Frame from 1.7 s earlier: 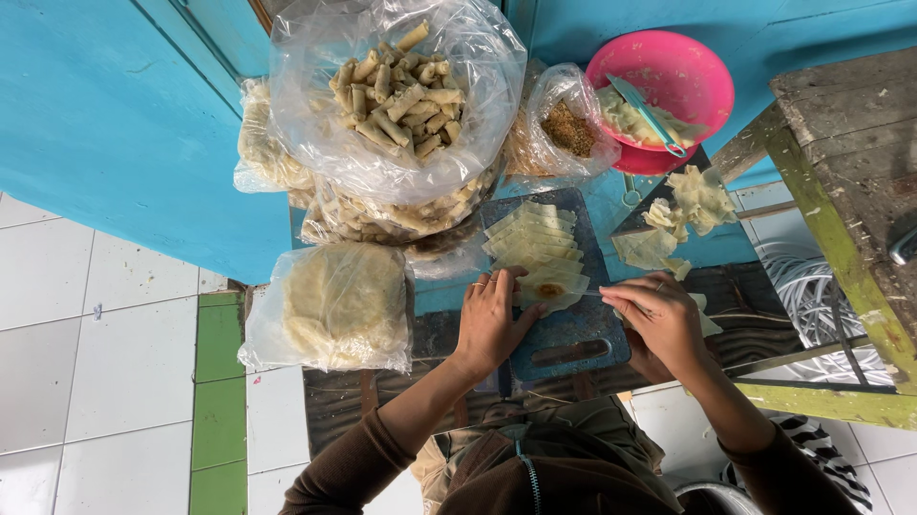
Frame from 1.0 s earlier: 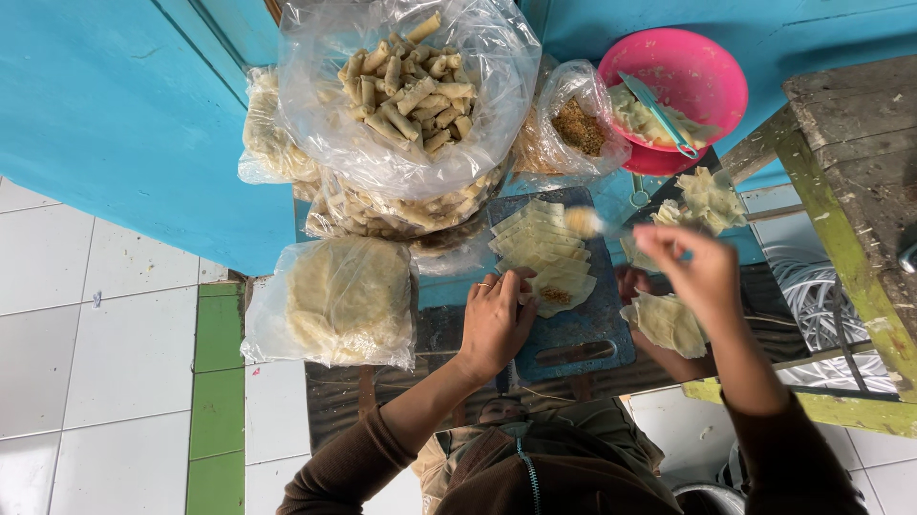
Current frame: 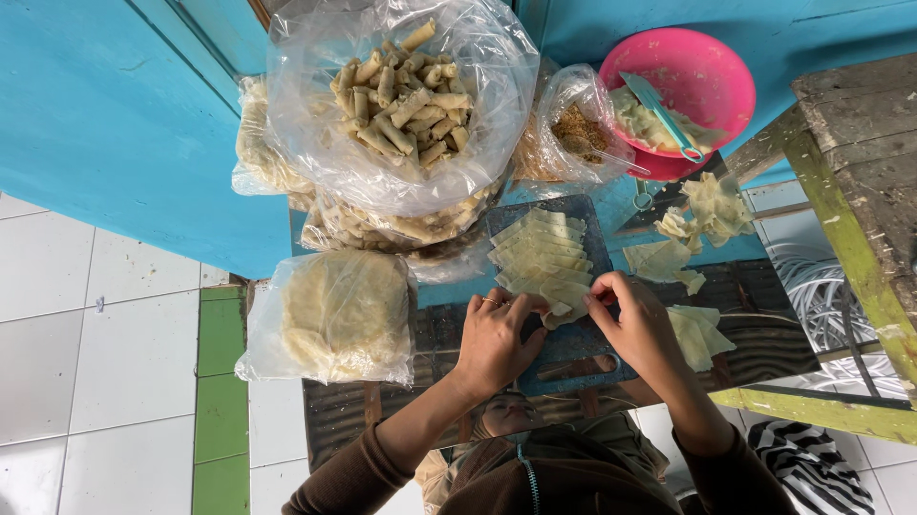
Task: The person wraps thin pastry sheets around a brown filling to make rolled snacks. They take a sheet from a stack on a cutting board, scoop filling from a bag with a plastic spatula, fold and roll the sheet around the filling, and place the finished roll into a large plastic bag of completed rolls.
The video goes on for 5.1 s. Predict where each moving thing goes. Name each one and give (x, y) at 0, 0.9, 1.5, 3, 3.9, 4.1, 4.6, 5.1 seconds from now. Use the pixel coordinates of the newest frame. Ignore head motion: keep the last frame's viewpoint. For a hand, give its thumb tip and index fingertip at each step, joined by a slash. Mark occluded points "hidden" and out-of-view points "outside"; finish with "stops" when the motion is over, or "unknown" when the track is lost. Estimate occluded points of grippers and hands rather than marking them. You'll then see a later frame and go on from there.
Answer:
thin pastry sheet: (563, 306) (553, 307) (561, 307) (553, 298) (547, 292) (548, 289) (626, 236) hidden
left hand: (540, 334)/(543, 311) (546, 315)/(545, 304) (554, 321)/(546, 303) (539, 306)/(536, 299) (540, 293)/(532, 288) (539, 287)/(520, 280) (538, 285)/(528, 267) (539, 287)/(528, 281)
right hand: (587, 300)/(598, 290) (568, 319)/(563, 301) (578, 315)/(577, 302) (568, 298)/(566, 287) (564, 296)/(562, 284) (566, 299)/(557, 281) (642, 246)/(642, 229) (555, 109)/(567, 74)

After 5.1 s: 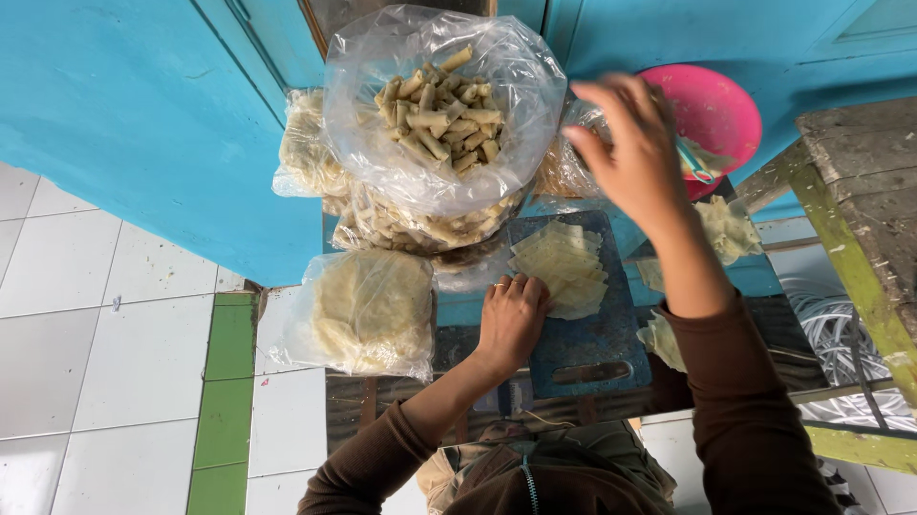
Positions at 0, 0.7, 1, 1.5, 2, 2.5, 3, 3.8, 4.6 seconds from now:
clear plastic spoon: (619, 174) (611, 169) (610, 174) (605, 168) (611, 258) (592, 302) (596, 303) (618, 174) (618, 174)
left hand: (551, 302)/(541, 296) (544, 308)/(530, 289) (545, 308)/(531, 285) (549, 312)/(533, 287) (562, 317)/(540, 279) (574, 316)/(543, 278) (571, 319)/(541, 277) (541, 305)/(538, 299) (544, 306)/(532, 294)
right hand: (576, 132)/(588, 101) (624, 178)/(626, 170) (614, 183)/(617, 171) (609, 177)/(609, 169) (645, 278)/(635, 269) (624, 312)/(621, 301) (626, 316)/(622, 301) (601, 301)/(618, 293) (593, 303)/(603, 295)

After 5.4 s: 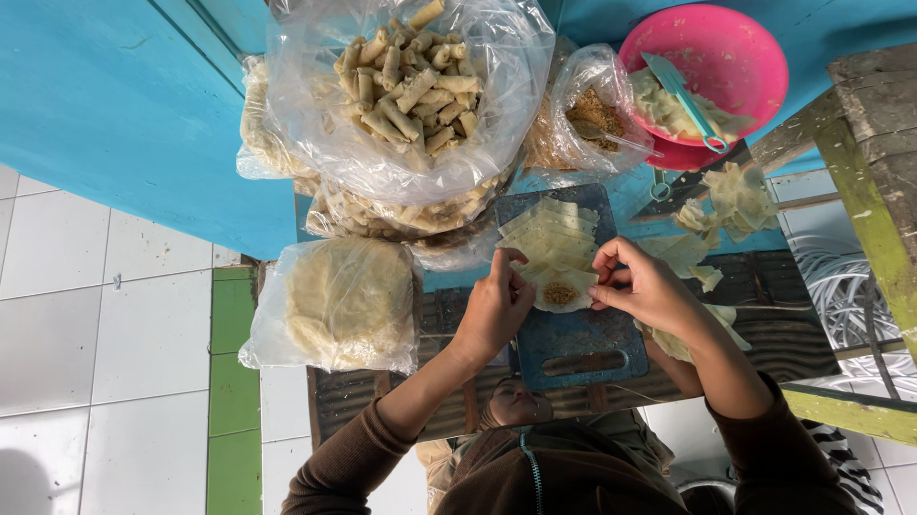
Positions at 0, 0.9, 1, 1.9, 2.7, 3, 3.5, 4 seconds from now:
left hand: (532, 286)/(521, 263) (551, 314)/(552, 281) (550, 315)/(551, 282) (553, 308)/(539, 276) (545, 302)/(550, 294) (549, 302)/(550, 293) (546, 297)/(544, 291) (546, 295)/(542, 294)
right hand: (590, 292)/(598, 273) (574, 308)/(570, 278) (572, 311)/(566, 280) (564, 315)/(555, 282) (574, 299)/(571, 288) (573, 296)/(570, 289) (563, 305)/(568, 292) (560, 316)/(572, 296)

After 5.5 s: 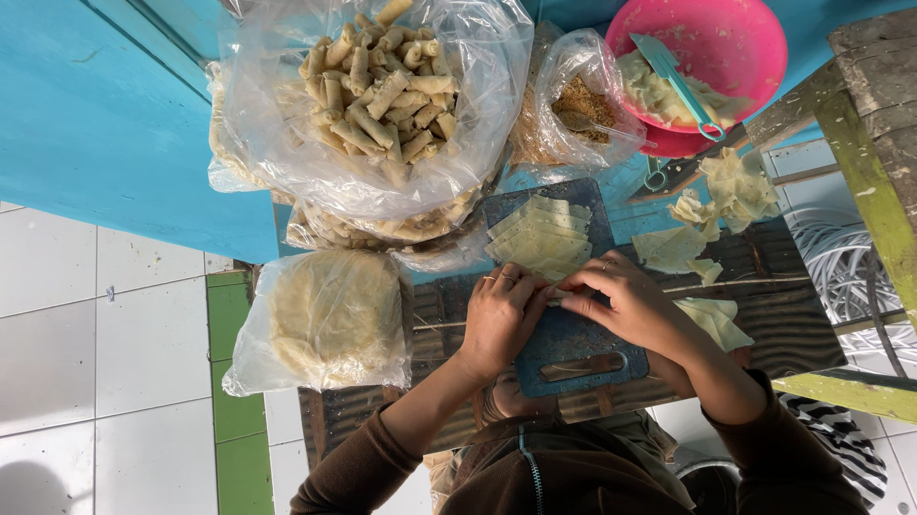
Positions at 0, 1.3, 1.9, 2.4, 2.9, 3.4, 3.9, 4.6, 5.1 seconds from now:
clear plastic spoon: (608, 130) (608, 130) (608, 130) (608, 130) (608, 130) (611, 123) (614, 119) (601, 123) (612, 107)
thin pastry sheet: (557, 295) (557, 291) (555, 283) (546, 275) (565, 259) outside hidden hidden hidden
left hand: (548, 293)/(543, 286) (550, 286)/(536, 280) (547, 281)/(534, 275) (535, 281)/(518, 264) (538, 281)/(520, 273) (551, 272)/(539, 267) (550, 274)/(534, 254) (538, 277)/(526, 258) (548, 286)/(528, 255)
right hand: (565, 307)/(566, 287) (572, 291)/(575, 278) (568, 282)/(567, 271) (586, 286)/(558, 265) (583, 266)/(573, 251) (574, 43)/(574, 20) (624, 128)/(630, 115) (623, 131)/(624, 121) (636, 120)/(639, 110)

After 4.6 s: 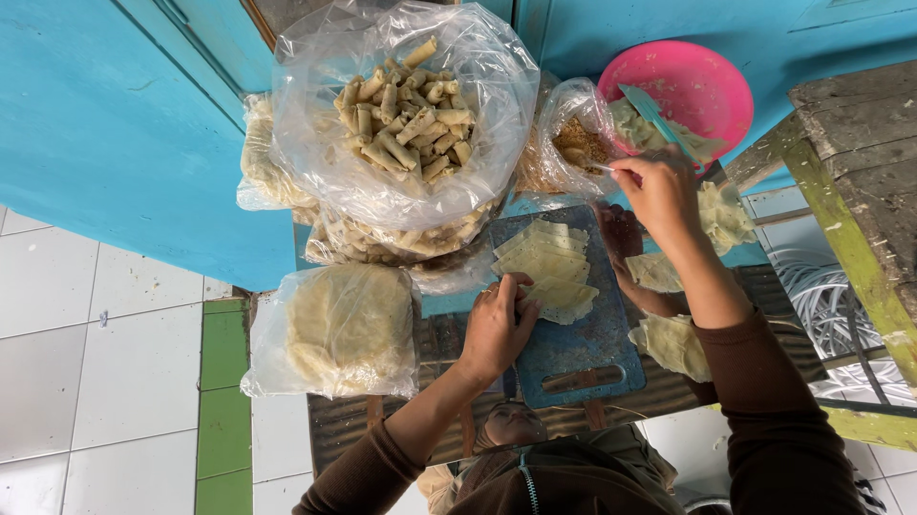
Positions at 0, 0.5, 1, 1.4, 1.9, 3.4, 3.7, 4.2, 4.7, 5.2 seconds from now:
clear plastic spoon: (593, 163) (603, 150) (601, 149) (590, 270) (582, 301) (604, 174) stops
thin pastry sheet: (565, 296) (565, 296) (565, 296) (565, 296) (565, 296) (560, 311) (564, 313) (564, 321) stops
left hand: (537, 303)/(526, 284) (547, 312)/(528, 281) (553, 318)/(528, 279) (550, 315)/(528, 278) (553, 319)/(532, 277) (543, 338)/(545, 298) (548, 321)/(552, 317) (566, 337)/(556, 314) (557, 345)/(558, 336) (560, 324)/(545, 319)
right hand: (613, 171)/(614, 162) (626, 161)/(628, 152) (625, 161)/(628, 151) (629, 287)/(619, 274) (622, 307)/(621, 297) (574, 309)/(576, 295) (573, 341)/(567, 316) (579, 334)/(574, 322) (584, 347)/(577, 330) (575, 325)/(580, 314)

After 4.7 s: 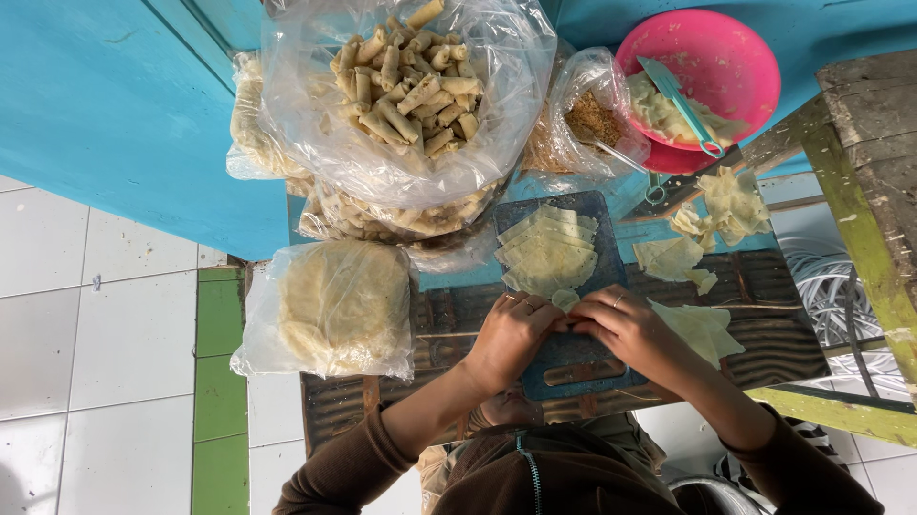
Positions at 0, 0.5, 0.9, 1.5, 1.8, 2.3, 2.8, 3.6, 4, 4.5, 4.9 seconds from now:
clear plastic spoon: (619, 156) (619, 156) (619, 156) (619, 156) (619, 156) (619, 156) (600, 139) (603, 136) (602, 209) (580, 272) (597, 247)
thin pastry sheet: (565, 309) (562, 305) (562, 302) (548, 283) (590, 229) hidden hidden hidden hidden hidden hidden
left hand: (555, 328)/(556, 319) (559, 307)/(544, 302) (558, 309)/(550, 300) (532, 274)/(515, 261) (536, 272)/(518, 266) (525, 267)/(510, 264) (526, 278)/(505, 256) (528, 278)/(509, 253) (545, 284)/(518, 247) (550, 279)/(521, 243) (543, 267)/(518, 243)
right hand: (582, 330)/(577, 314) (575, 308)/(580, 297) (573, 307)/(573, 295) (595, 307)/(567, 280) (619, 243)/(605, 215) (591, 101)/(600, 92) (618, 164)/(619, 154) (623, 145)/(615, 140) (646, 231)/(633, 223) (618, 290)/(609, 276) (630, 267)/(625, 250)

